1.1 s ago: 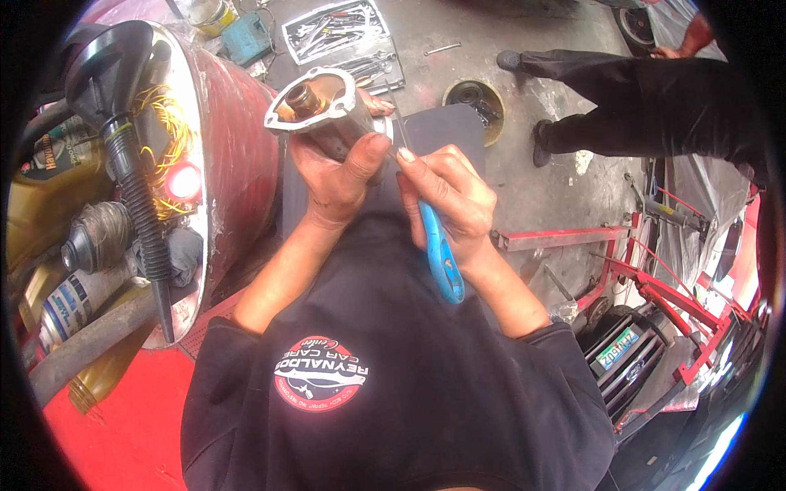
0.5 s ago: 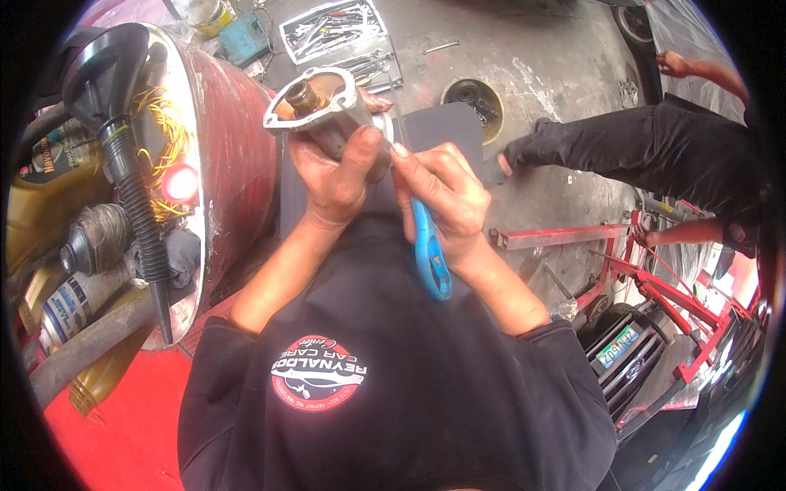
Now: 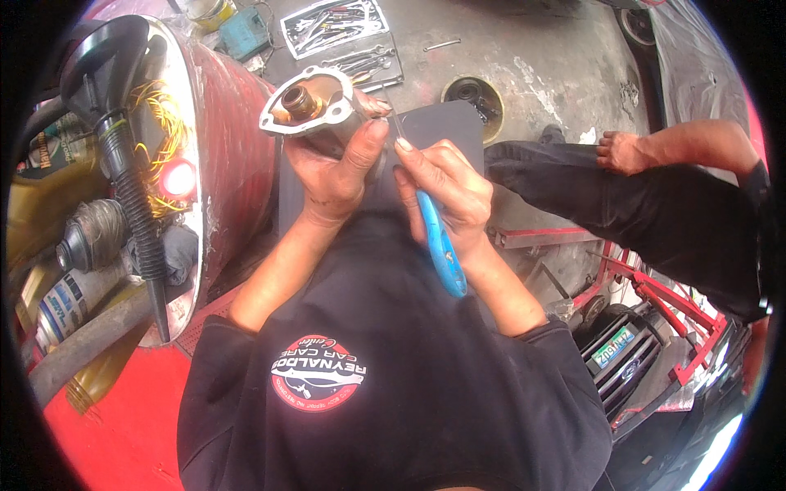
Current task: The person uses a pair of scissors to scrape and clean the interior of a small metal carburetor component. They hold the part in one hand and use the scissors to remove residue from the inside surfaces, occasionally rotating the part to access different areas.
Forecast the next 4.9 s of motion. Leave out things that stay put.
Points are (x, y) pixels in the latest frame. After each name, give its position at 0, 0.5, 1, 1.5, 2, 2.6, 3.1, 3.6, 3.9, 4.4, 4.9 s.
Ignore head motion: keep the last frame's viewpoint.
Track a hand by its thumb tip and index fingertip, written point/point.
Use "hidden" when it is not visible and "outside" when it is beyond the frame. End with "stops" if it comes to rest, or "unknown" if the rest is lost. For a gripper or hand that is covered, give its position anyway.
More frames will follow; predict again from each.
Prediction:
metal carburetor component: (321, 110) (318, 112) (315, 110) (314, 112) (308, 102) (366, 6) outside (361, 10) (417, 21) (427, 110) (386, 112)
blue-handled scissors: (427, 211) (425, 212) (424, 215) (429, 217) (431, 194) (497, 32) outside (483, 64) (518, 155) (503, 265) (493, 252)
left hand: (381, 128)/(355, 89) (380, 130)/(353, 92) (374, 127)/(347, 86) (376, 129)/(351, 97) (367, 107)/(350, 81) outside/(360, 5) outside (424, 17)/outside (490, 60)/(465, 21) (469, 174)/(428, 93) (454, 170)/(423, 102)
right hand: (401, 170)/(393, 140) (395, 178)/(390, 141) (395, 178)/(389, 144) (401, 178)/(392, 149) (400, 158)/(389, 126) (450, 28)/(442, 3) outside (440, 50)/(435, 11) (483, 126)/(503, 76) (483, 226)/(497, 203) (470, 215)/(474, 187)

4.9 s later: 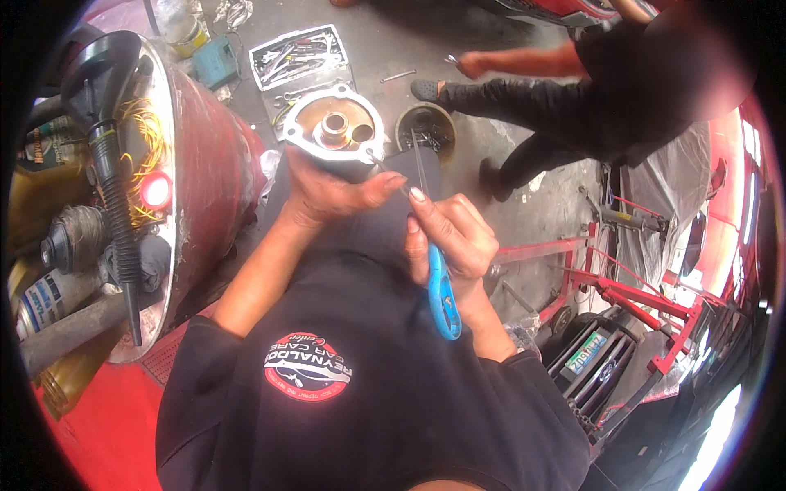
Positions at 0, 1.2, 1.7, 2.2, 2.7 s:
blue-handled scissors: (434, 249) (431, 249) (425, 251) (429, 246) (416, 244)
left hand: (394, 179)/(366, 124) (393, 169)/(375, 130) (388, 167)/(375, 131) (395, 161)/(387, 142) (384, 161)/(378, 127)
right hand: (412, 219)/(410, 191) (411, 213)/(409, 180) (404, 217)/(402, 187) (407, 208)/(407, 178) (395, 212)/(394, 185)

